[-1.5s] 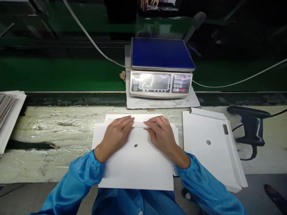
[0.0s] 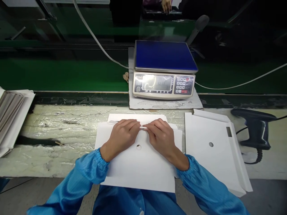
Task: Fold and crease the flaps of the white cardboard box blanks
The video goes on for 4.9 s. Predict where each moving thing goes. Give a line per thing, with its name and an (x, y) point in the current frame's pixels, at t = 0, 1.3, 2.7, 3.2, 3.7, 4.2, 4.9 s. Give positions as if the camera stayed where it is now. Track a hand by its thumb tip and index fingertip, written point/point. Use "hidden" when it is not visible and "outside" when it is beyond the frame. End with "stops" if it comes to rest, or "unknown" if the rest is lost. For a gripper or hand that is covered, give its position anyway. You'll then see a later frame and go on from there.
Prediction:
white cardboard box blank: (139, 149) (138, 157) (139, 156) stops
left hand: (138, 127)/(140, 125) (131, 132)/(136, 136) (123, 132)/(126, 124) (121, 133)/(124, 133) (125, 138)/(128, 136) (126, 135)/(128, 134) (123, 132)/(124, 135)
right hand: (147, 126)/(144, 127) (143, 134)/(140, 135) (145, 132)/(143, 126) (150, 135)/(146, 135) (149, 140)/(146, 138) (149, 139)/(147, 137) (150, 133)/(155, 135)

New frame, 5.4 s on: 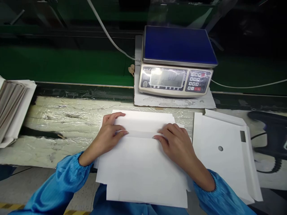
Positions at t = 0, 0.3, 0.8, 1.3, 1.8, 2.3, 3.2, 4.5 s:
left hand: (126, 130)/(126, 135) (126, 131)/(123, 133) (125, 135)/(136, 127) (130, 139)/(135, 134) (128, 138)/(134, 132) (126, 136)/(133, 131) (122, 137)/(128, 132) (112, 141)/(118, 135)
right hand: (157, 134)/(160, 135) (155, 134)/(161, 136) (155, 134)/(161, 130) (158, 134)/(154, 133) (151, 138)/(144, 133) (136, 134)/(135, 133) (132, 135)/(130, 138) (138, 140)/(135, 135)

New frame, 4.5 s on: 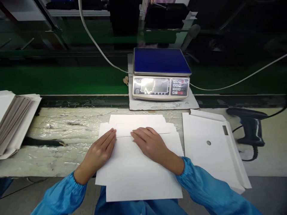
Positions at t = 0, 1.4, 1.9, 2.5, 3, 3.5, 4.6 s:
left hand: (112, 141)/(117, 135) (121, 149)/(120, 133) unknown
right hand: (134, 139)/(132, 134) (168, 144)/(164, 132) (169, 141)/(170, 126) (212, 116)/(212, 111) (204, 115)/(200, 116) (202, 120)/(200, 111) (169, 134)/(168, 128)

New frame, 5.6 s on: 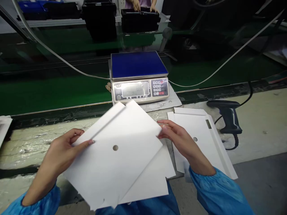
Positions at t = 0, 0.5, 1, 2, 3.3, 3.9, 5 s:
white cardboard box blank: (115, 150) (121, 139) (125, 156) (127, 156) (127, 159) stops
left hand: (93, 137)/(85, 137) (105, 157)/(103, 153) (101, 190)/(110, 171) (113, 131)/(109, 128) (108, 138)/(117, 134) (120, 149)/(123, 135) (103, 156)/(102, 137)
right hand: (161, 125)/(157, 123) (150, 144)/(148, 138) (151, 133)/(146, 125) (142, 134)/(144, 127) (148, 132)/(145, 138) (140, 149)/(138, 135) (156, 147)/(151, 133)

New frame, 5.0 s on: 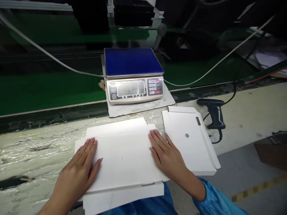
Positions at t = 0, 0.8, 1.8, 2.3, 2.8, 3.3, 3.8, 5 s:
white cardboard box blank: (122, 161) (125, 168) (123, 168) stops
left hand: (99, 160)/(98, 141) (111, 151)/(118, 144) (112, 150)/(116, 144) (112, 149)/(116, 143) (111, 148)/(115, 144) (110, 147)/(116, 143) (113, 147)/(118, 143) (109, 148)/(114, 142)
right hand: (152, 147)/(149, 134) (140, 144)/(136, 143) (137, 144)/(131, 143) (138, 143)/(131, 142) (137, 142)/(132, 142) (137, 141)/(133, 142) (139, 143)/(134, 142) (145, 141)/(138, 144)

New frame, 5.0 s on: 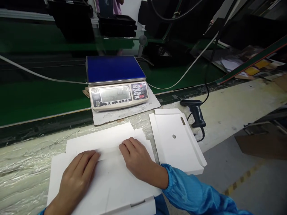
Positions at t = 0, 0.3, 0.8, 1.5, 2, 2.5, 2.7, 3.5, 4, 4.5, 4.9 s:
left hand: (92, 160)/(98, 153) (92, 159)/(99, 153) (96, 155)/(99, 154) (98, 150)/(100, 150) (96, 151)/(99, 151) (94, 162)/(98, 159) (94, 163)/(98, 158) (94, 160)/(100, 154) (94, 153)/(101, 152) (96, 152)/(99, 153) (95, 151)/(95, 155)
right hand: (131, 148)/(124, 151) (132, 152)/(123, 152) (127, 148)/(123, 152) (122, 145)/(121, 146) (122, 146)/(123, 148) (122, 154)/(117, 155) (120, 153)/(113, 154) (120, 153)/(112, 150) (118, 149)/(113, 148) (119, 148)/(120, 148) (122, 146)/(124, 146)

